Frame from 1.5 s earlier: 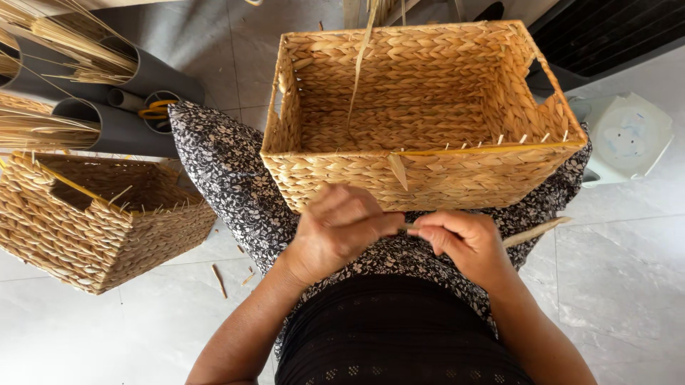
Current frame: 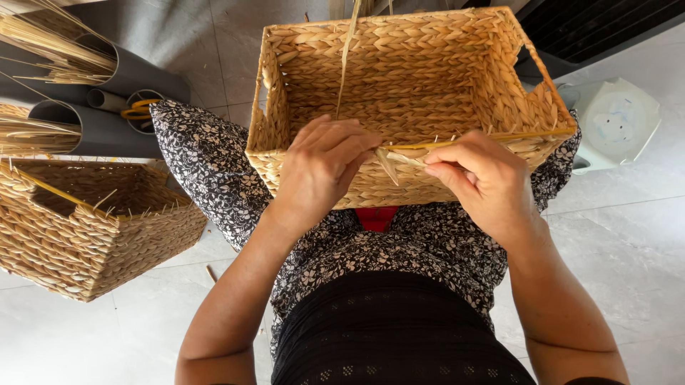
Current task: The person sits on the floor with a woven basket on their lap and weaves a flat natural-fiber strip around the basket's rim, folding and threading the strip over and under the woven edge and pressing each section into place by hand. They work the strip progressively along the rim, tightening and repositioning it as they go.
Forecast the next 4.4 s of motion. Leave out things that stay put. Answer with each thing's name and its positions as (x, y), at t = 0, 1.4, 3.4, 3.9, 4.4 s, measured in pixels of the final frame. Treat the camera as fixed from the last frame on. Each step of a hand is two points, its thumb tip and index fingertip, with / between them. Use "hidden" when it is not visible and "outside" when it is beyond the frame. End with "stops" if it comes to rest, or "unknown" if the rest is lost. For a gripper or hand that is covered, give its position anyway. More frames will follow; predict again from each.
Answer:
flat natural-fiber strip: (412, 161) (403, 155) (422, 53) (449, 25) (423, 59)
right hand: (430, 169)/(434, 160) (399, 165)/(412, 141) unknown

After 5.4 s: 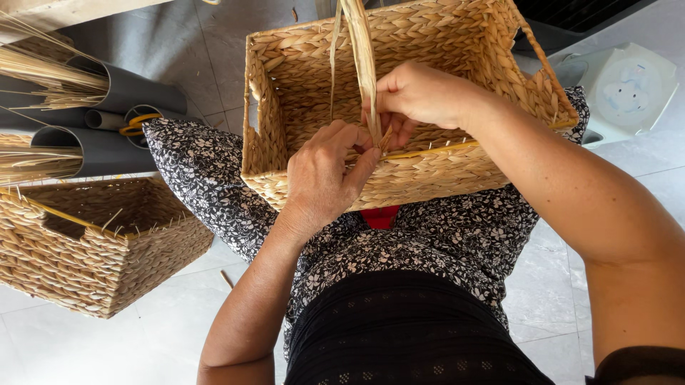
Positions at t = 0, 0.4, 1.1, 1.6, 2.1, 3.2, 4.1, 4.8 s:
flat natural-fiber strip: (362, 48) (363, 69) (465, 262) (478, 265) (476, 73) (356, 65) (364, 51) (409, 42)
left hand: (376, 152)/(365, 150) (378, 146)/(367, 150) (379, 147)/(367, 153) (380, 155)/(376, 150) (391, 157)/(382, 149) (381, 140)/(369, 150) (386, 143)/(377, 151) (385, 142)/(382, 151)
right hand: (366, 101)/(363, 119) (389, 175)/(397, 165) (421, 224)/(409, 203) (522, 292)/(500, 284) (554, 61)/(524, 66) (385, 199)/(388, 155) (402, 119)/(376, 104) unknown

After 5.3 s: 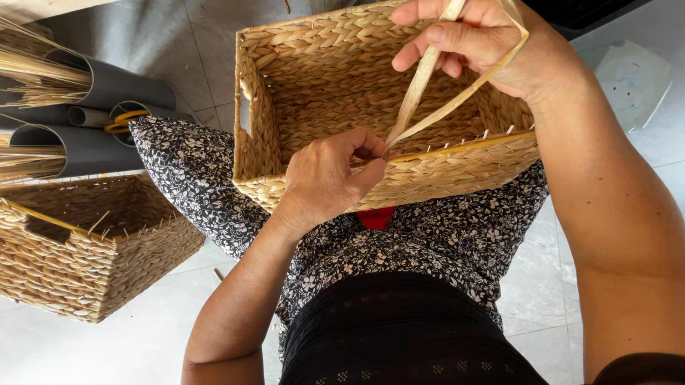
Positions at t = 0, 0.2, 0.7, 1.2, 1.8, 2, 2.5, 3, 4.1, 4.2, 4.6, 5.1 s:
flat natural-fiber strip: (471, 88) (474, 89) (419, 52) (448, 70) (438, 62) (439, 56) (389, 76) (461, 257) (490, 71) (473, 66) (476, 69) (425, 65)
right hand: (429, 33)/(402, 21) (420, 42)/(391, 27) (401, 85)/(387, 88) (395, 71)/(384, 80) (383, 89)/(377, 102) (384, 106)/(379, 117) (391, 178)/(396, 174) (402, 210)/(392, 189) unknown

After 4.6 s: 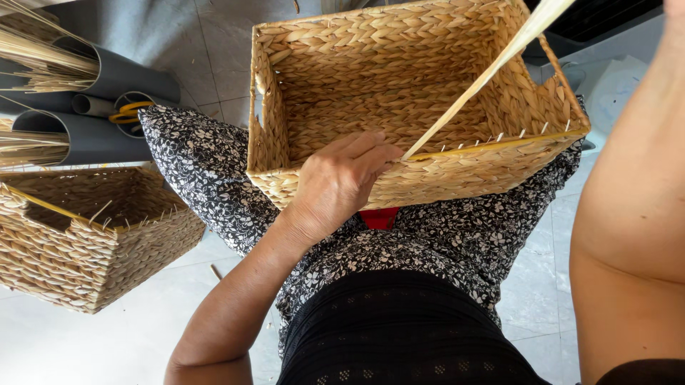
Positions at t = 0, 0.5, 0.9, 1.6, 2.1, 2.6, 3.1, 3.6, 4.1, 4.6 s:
flat natural-fiber strip: (490, 73) (439, 68) (425, 53) (473, 73) (453, 62) (441, 53) (407, 69) (437, 284) (491, 266) (499, 290)
left hand: (390, 164)/(394, 153) (398, 155)/(386, 155) (393, 165)/(385, 157) (397, 158)/(383, 155) (392, 169)/(382, 159) (396, 167)/(386, 153) (394, 151)/(383, 154) (391, 150)/(382, 157) (398, 162)/(397, 153) (401, 162)/(399, 155)

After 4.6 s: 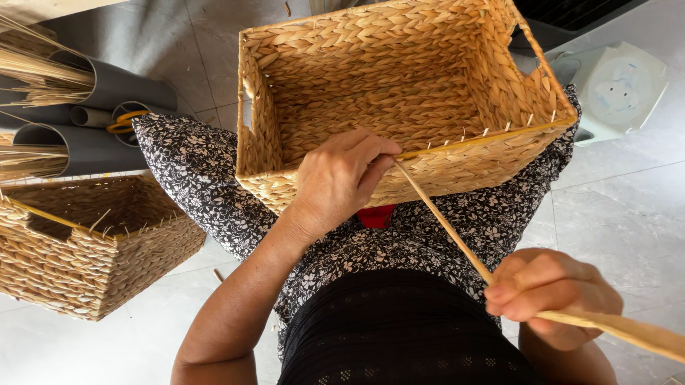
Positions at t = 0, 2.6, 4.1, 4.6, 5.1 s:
flat natural-fiber strip: (492, 283) (414, 44) (394, 54) (383, 67) (477, 259)
left hand: (392, 159)/(389, 152) (396, 148)/(390, 139) (383, 165)/(374, 153) (392, 153)/(382, 154) (392, 149)/(382, 153)
right hand: (548, 320)/(517, 300) outside (378, 112)/(373, 119) (406, 121)/(414, 101) (506, 291)/(523, 277)

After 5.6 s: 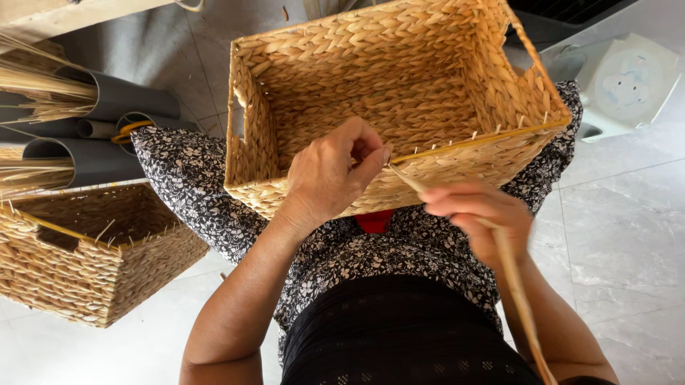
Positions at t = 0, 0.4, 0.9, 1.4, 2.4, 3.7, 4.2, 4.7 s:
flat natural-fiber strip: (495, 230) (499, 203) (428, 65) (459, 65) (406, 77) (504, 257) (414, 61) (433, 62)
left hand: (386, 151)/(372, 150) (388, 168)/(388, 157) (401, 153)/(390, 152) (402, 165)/(393, 156) (396, 158)/(387, 156) (403, 170)/(401, 158) (411, 156)/(402, 152) (404, 151)/(396, 149)
right hand: (453, 209)/(438, 204) (592, 236)/(561, 225) unknown

